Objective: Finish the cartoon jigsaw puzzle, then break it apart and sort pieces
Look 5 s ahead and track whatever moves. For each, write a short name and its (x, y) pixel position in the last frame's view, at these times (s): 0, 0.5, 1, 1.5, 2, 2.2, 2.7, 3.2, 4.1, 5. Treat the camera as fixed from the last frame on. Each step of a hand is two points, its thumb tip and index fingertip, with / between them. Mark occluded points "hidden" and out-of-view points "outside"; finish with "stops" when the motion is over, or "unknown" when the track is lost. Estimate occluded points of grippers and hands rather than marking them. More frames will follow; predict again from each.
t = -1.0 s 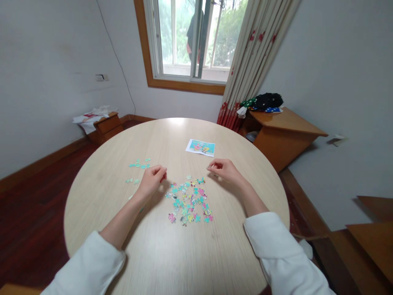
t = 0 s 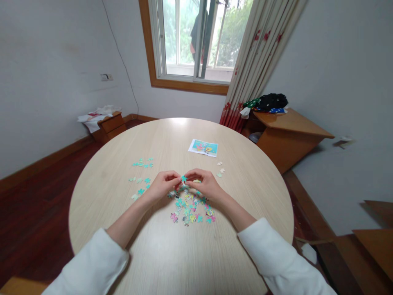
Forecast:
teal puzzle piece: (184, 179) (184, 180) (139, 167) (122, 179) (122, 187) stops
teal puzzle piece: hidden hidden hidden hidden hidden hidden (221, 162) (195, 170) (179, 172) (182, 179)
left hand: (184, 180)/(181, 185) (185, 180)/(181, 185) (141, 169)/(134, 174) (126, 180)/(120, 182) (126, 188)/(116, 188) (126, 190)/(115, 189) (121, 153)/(119, 160) (180, 175)/(181, 177) (176, 172)/(174, 178) (180, 177)/(177, 183)
right hand: (184, 184)/(183, 179) (184, 184)/(182, 177) (187, 180)/(185, 173) (189, 178)/(186, 172) (229, 161)/(226, 160) (222, 164)/(222, 163) (221, 159)/(220, 166) (194, 168)/(195, 168) (188, 179)/(187, 181) (193, 180)/(191, 182)

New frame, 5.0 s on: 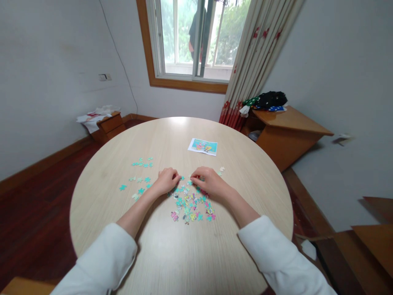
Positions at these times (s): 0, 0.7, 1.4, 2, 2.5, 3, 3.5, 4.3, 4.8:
teal puzzle piece: (222, 169) (222, 167) (218, 165) (188, 178) (187, 175) (189, 178) stops
left hand: (180, 176)/(177, 182) (180, 176)/(177, 183) (177, 166)/(171, 176) (188, 174)/(181, 185) (187, 175)/(183, 184) (190, 178)/(185, 187) (190, 179)/(185, 186) (190, 181)/(187, 188) (191, 182)/(188, 188)
right hand: (193, 179)/(191, 181) (222, 167)/(223, 169) (213, 165)/(216, 165) (189, 181)/(189, 183) (188, 176)/(188, 179) (189, 175)/(192, 181) (191, 171)/(193, 178) (190, 175)/(191, 179) (191, 175)/(192, 178)

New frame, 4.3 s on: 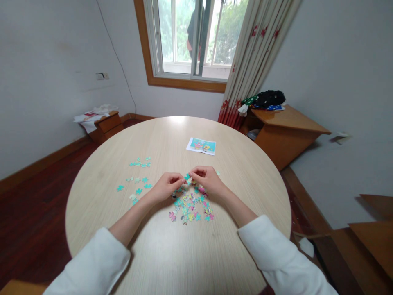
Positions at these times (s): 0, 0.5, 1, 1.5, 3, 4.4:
teal puzzle piece: (187, 177) (188, 177) (189, 176) (199, 171) stops
left hand: (188, 181)/(185, 187) (188, 181)/(185, 188) (187, 182)/(187, 188) (184, 179)/(185, 183) (173, 168)/(174, 171) (151, 159)/(152, 161)
right hand: (187, 175)/(189, 179) (189, 175)/(190, 178) (189, 173)/(191, 177) (202, 168)/(202, 172) (202, 169)/(202, 171) (208, 170)/(209, 170)

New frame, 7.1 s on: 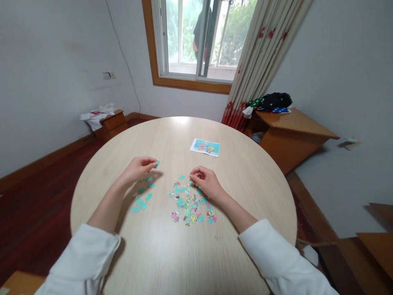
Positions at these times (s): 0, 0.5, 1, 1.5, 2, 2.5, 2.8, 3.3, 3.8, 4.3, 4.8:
teal puzzle piece: (157, 163) (125, 175) stops
left hand: (160, 167)/(159, 166) (127, 177)/(122, 173) (126, 179)/(119, 176) (130, 168)/(124, 170) (172, 173)/(171, 175) (182, 180)/(182, 180) (181, 180)/(182, 181) (181, 180)/(182, 180) (180, 181)/(182, 180) (180, 181)/(182, 180) (183, 177)/(183, 178)
right hand: (189, 177)/(191, 177) (191, 178)/(188, 178) (188, 179)/(184, 176) (186, 180)/(183, 179) stops

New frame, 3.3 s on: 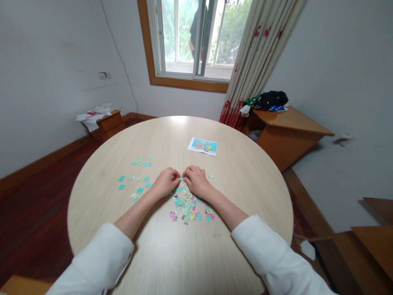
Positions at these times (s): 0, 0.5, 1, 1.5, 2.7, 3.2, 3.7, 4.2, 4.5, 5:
teal puzzle piece: (181, 179) (181, 179) (182, 179) (182, 177) (183, 173) (172, 174) (176, 177) (176, 177) (175, 177) hidden
left hand: (179, 180)/(180, 180) (178, 180)/(180, 179) (178, 180)/(180, 179) (181, 177)/(180, 177) (182, 173)/(182, 175) (170, 171)/(169, 175) (172, 176)/(173, 179) (172, 175)/(173, 179) (172, 176)/(172, 179) (160, 164)/(159, 169)
right hand: (184, 179)/(183, 178) (184, 179)/(183, 178) (185, 179)/(183, 178) (185, 177)/(183, 178) (183, 173)/(187, 173) (190, 171)/(190, 170) (190, 172)/(188, 172) (190, 173)/(188, 173) (190, 173)/(187, 173) (164, 197)/(169, 178)

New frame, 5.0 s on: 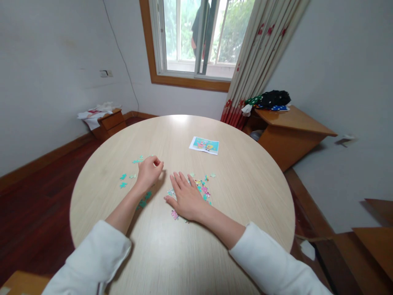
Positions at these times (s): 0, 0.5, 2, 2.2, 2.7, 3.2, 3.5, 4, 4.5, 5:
pile of colorful puzzle pieces: (193, 197) (195, 197) hidden (225, 182) (226, 184) (226, 186) stops
light blue puzzle piece: (171, 193) (171, 193) (171, 193) (171, 193) (171, 193) (171, 193) (171, 191) (188, 188) hidden hidden

